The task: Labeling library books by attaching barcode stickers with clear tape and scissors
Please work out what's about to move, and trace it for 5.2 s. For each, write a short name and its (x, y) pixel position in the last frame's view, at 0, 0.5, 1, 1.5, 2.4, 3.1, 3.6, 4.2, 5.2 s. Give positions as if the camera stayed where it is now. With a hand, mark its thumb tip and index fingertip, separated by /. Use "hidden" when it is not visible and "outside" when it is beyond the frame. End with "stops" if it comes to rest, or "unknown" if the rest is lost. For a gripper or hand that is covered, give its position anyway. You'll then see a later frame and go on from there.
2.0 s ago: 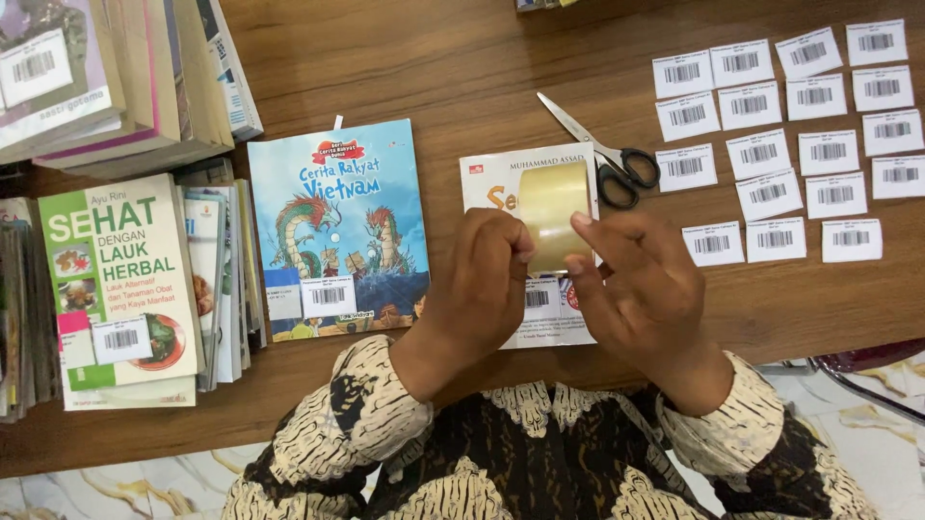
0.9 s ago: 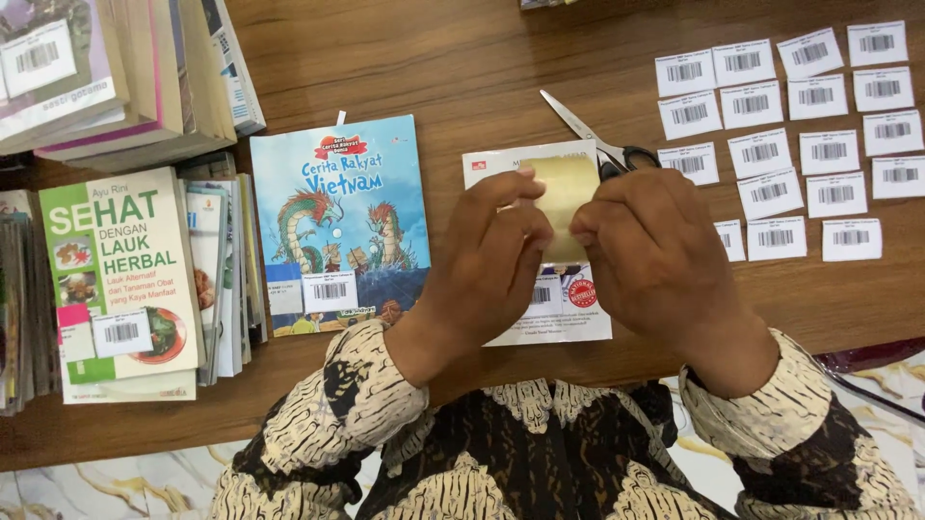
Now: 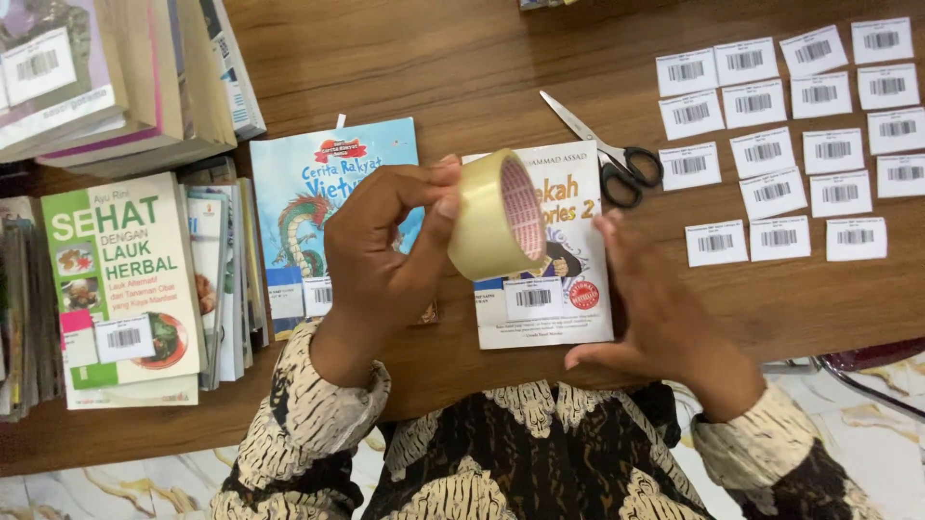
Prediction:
roll of clear tape: (496, 215) (504, 234) (551, 226) (554, 208) (561, 227) (583, 216) (578, 236) (634, 234) (642, 240)
white Sedekah Super Stories 2 book: (536, 244) (531, 203) (522, 201) stops
left hand: (457, 204)/(453, 205) (454, 216)/(448, 216) (503, 199)/(504, 199) (503, 196)/(501, 179) (502, 209)/(503, 212) (500, 212)/(500, 220) (499, 225)/(499, 227) (473, 237)/(469, 238) (466, 238)/(462, 240)
right hand: (563, 367)/(607, 220) (553, 325)/(605, 181) (536, 284)/(559, 212) (548, 257)/(568, 206) (563, 274)/(561, 222) (572, 249)/(614, 189) (587, 237)/(606, 204) (662, 251)/(628, 198) (632, 284)/(643, 213)

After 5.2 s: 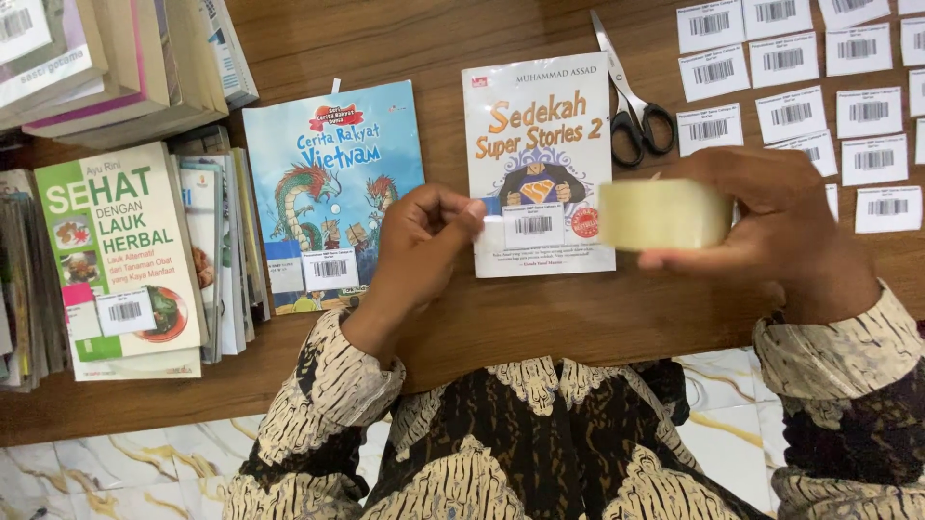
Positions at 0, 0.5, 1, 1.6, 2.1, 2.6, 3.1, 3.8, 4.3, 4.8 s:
left hand: (474, 212)/(469, 213) (477, 210)/(472, 212) (480, 216)/(475, 217) (477, 218)/(474, 221) (479, 223)/(472, 230) (482, 224)/(475, 232) stops
right hand: (651, 261)/(666, 184) (648, 249)/(648, 155) (660, 235)/(647, 189) (645, 240)/(600, 219) (663, 233)/(594, 223) (653, 254)/(586, 224) (638, 259)/(581, 224) (637, 261)/(581, 228) (622, 256)/(585, 227) (614, 262)/(588, 227)

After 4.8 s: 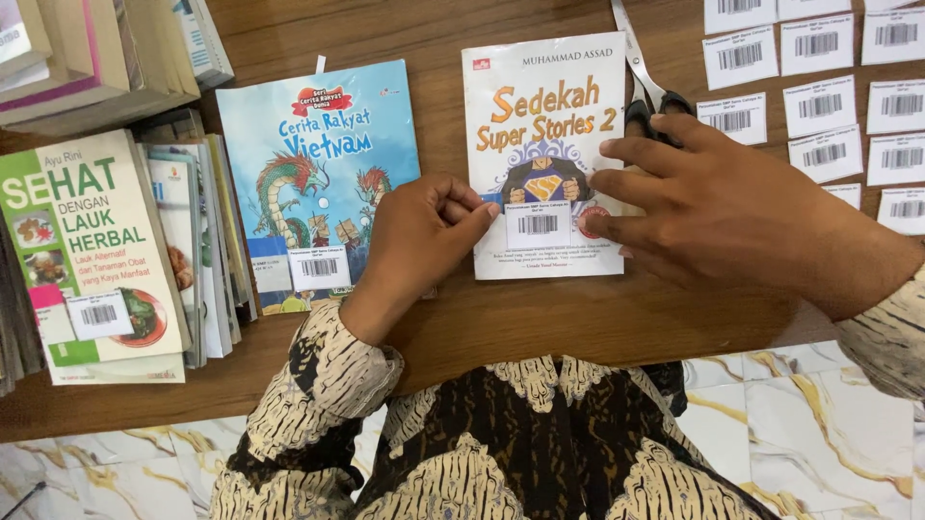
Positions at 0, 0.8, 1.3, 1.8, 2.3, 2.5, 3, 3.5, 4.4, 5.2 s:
left hand: (488, 213)/(478, 220) (485, 210)/(476, 217) (483, 209)/(479, 210) (485, 210)/(475, 213) (568, 273)/(539, 199) (573, 292)/(515, 193) (608, 311)/(538, 187) (631, 314)/(590, 183) (556, 258)/(533, 173) (612, 245)/(637, 125)
right hand: (625, 250)/(599, 211) (622, 266)/(591, 212) (618, 310)/(592, 208) (616, 307)/(595, 211) (611, 300)/(583, 194) (609, 293)/(588, 183) (611, 306)/(583, 172) (610, 279)/(611, 142) (626, 204)/(656, 134) (639, 228)/(680, 115)

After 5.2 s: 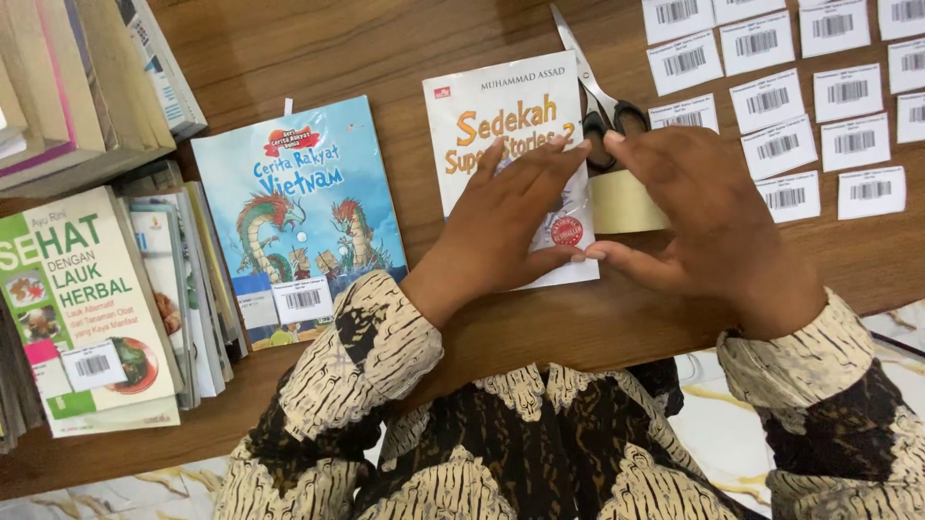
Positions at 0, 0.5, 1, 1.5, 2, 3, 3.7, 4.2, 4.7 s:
roll of clear tape: (643, 199) (643, 199) (643, 199) (643, 199) (643, 199) (643, 199) (613, 181) (629, 160) (574, 87)
white Sedekah Super Stories 2 book: (512, 175) (512, 175) (512, 175) (505, 183) (484, 183) (473, 199) (482, 204) stops
black-handled scissors: (593, 90) (598, 96) (595, 84) (715, 81) (617, 290) (582, 259) (581, 251) (586, 263) (659, 250)
left hand: (577, 259)/(582, 145) (587, 138)/(604, 117) (591, 115)/(601, 77) (528, 198)/(558, 180) (546, 233)/(548, 165) (521, 284)/(549, 174) (593, 236)/(570, 156) (595, 209)/(563, 140) (546, 153)/(499, 92)
right hand: (594, 243)/(611, 136) (646, 129)/(647, 116) (608, 145)/(631, 98) (723, 145)/(722, 74) (629, 355)/(644, 286) (574, 310)/(629, 273) (581, 301)/(620, 271) (582, 307)/(604, 266) (637, 296)/(661, 247)

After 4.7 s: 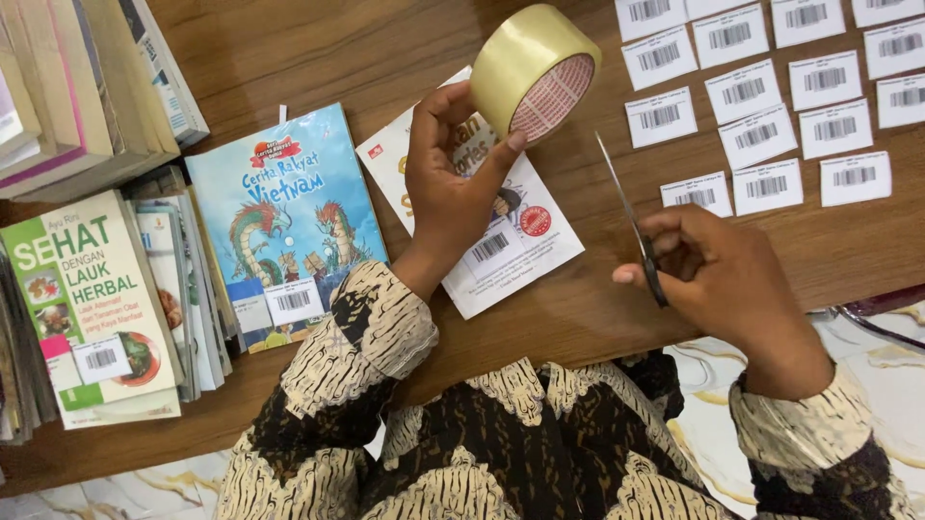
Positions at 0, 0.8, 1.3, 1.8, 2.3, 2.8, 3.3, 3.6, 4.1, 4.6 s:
roll of clear tape: (535, 75) (566, 15) (549, 34) stops
white Sedekah Super Stories 2 book: (470, 189) (470, 189) (456, 201) (446, 193) (447, 196) (446, 197) (442, 198) (447, 186) (444, 190) (457, 195)
black-handled scissors: (637, 234) (563, 95) stops
left hand: (521, 142)/(475, 88) (543, 71)/outside (430, 227)/(418, 192) (447, 305)/(406, 178) (448, 315)/(406, 182) (466, 256)/(402, 192) (423, 214)/(400, 195) (429, 256)/(406, 180) (461, 259)/(404, 182) (429, 202)/(396, 177)
right hand: (621, 281)/(643, 234) (568, 141)/(580, 117) (557, 287)/(544, 208) (423, 353)/(420, 236) (464, 327)/(479, 215) (461, 326)/(490, 198) (466, 324)/(470, 205) (470, 315)/(472, 207) (464, 313)/(469, 206) (464, 312)/(462, 201)

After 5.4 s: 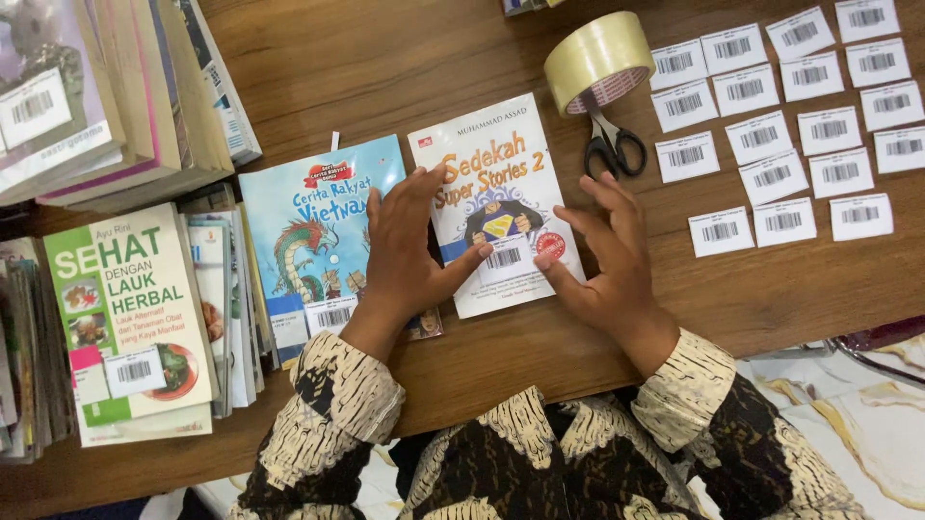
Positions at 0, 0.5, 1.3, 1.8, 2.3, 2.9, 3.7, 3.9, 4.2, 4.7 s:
roll of clear tape: (598, 64) (598, 64) (596, 52) (520, 95) (492, 123) (500, 164) (527, 160) (526, 159) (532, 160) (539, 168)
black-handled scissors: (603, 129) (601, 152) (596, 166) hidden hidden hidden hidden hidden hidden hidden
left hand: (491, 244)/(446, 166) (566, 173)/(511, 45) (548, 77)/(561, 31) (498, 125)/(477, 45) (469, 166)/(443, 134) (437, 163)/(440, 169) (460, 166)/(454, 173) (463, 166)/(455, 174) (465, 170)/(459, 180) (471, 178)/(449, 196)
right hand: (535, 262)/(554, 209) (590, 174)/(602, 127) (595, 203)/(607, 165) (519, 134)/(541, 74) (498, 167)/(510, 124) (504, 169)/(514, 109) (506, 154)/(547, 137) (507, 153)/(549, 138) (509, 148)/(550, 139) (517, 153)/(554, 141)

